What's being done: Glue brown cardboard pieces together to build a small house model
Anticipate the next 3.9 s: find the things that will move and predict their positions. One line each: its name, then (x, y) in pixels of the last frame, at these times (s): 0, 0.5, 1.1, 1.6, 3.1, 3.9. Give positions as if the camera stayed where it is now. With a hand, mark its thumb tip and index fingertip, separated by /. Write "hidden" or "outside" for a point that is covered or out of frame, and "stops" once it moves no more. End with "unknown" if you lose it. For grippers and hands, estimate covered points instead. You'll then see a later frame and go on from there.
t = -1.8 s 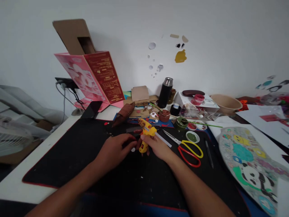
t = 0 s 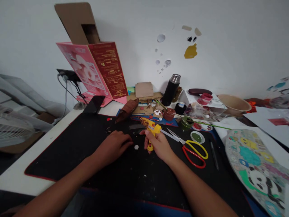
yellow hot glue gun: (153, 128) (149, 131) (149, 130) (148, 132) (146, 133) (146, 133)
small red paper circle with white back: (136, 147) (138, 148) (132, 137) (129, 128) (130, 128) (130, 125)
left hand: (131, 143)/(131, 144) (134, 151)/(137, 149) (129, 139)/(131, 139) (129, 128)/(128, 128) (128, 129)/(130, 128) (129, 124)/(129, 126)
right hand: (144, 129)/(139, 135) (140, 133)/(141, 148) (140, 133)/(141, 147) (139, 134)/(142, 150) (137, 136)/(142, 150) (136, 136)/(141, 149)

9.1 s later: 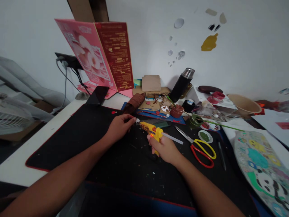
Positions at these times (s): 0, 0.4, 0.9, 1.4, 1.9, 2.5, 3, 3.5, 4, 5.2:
yellow hot glue gun: (154, 131) (154, 130) (150, 133) (78, 139) (104, 165) stops
small red paper circle with white back: (138, 121) (137, 120) (112, 102) (92, 114) (106, 120) (134, 128) (138, 130) (141, 127) (147, 123) (151, 121)
left hand: (138, 118)/(135, 123) (136, 118)/(135, 123) (111, 101)/(110, 105) (90, 112)/(90, 117) (105, 117)/(103, 125) (136, 125)/(130, 133) (140, 129)/(133, 135) (134, 119)/(131, 125) (127, 107)/(124, 107) unknown
right hand: (147, 136)/(151, 149) (147, 134)/(151, 148) (143, 137)/(146, 146) (97, 143)/(108, 135) (112, 130)/(111, 129) (139, 130)/(136, 127) (140, 132)/(137, 129) (144, 129)/(144, 129) (150, 124)/(150, 125) (154, 122)/(152, 123)

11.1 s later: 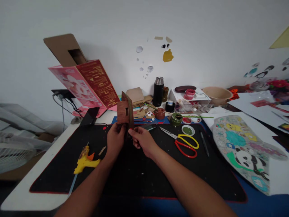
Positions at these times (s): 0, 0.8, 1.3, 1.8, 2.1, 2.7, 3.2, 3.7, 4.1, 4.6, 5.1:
left hand: (126, 124)/(126, 123) (127, 124)/(126, 128) (128, 124)/(126, 129) (129, 125)/(128, 128) (129, 125)/(128, 128) (128, 124)/(129, 126) (127, 124)/(128, 126) (127, 125)/(127, 125) (127, 124)/(127, 125) (128, 124)/(128, 126) (128, 124)/(128, 127)

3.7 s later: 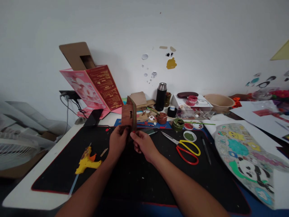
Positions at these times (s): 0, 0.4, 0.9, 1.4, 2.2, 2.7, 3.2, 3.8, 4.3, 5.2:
brown cardboard model with curved roof: (129, 117) (128, 117) (129, 119) (129, 120) (127, 120) (130, 121) (130, 120) (133, 121) (132, 121) (125, 129)
small red paper circle with white back: hidden hidden (132, 132) (130, 131) (128, 129) (130, 131) (132, 132) (136, 131) (138, 130) (135, 137)
left hand: (129, 127)/(129, 127) (130, 126)/(129, 128) (131, 127)/(131, 129) (131, 127)/(130, 130) (131, 129)/(128, 132) (132, 128)/(131, 131) (132, 127)/(131, 130) (132, 126)/(131, 129) (134, 127)/(133, 128) (111, 120)/(112, 116)
right hand: (130, 132)/(134, 137) (130, 131)/(134, 138) (133, 129)/(134, 137) (134, 128)/(134, 137) (137, 125)/(136, 134) (135, 126)/(138, 136) (137, 125)/(138, 133) (139, 124)/(138, 134) (141, 121)/(137, 134) (135, 129)/(136, 141)

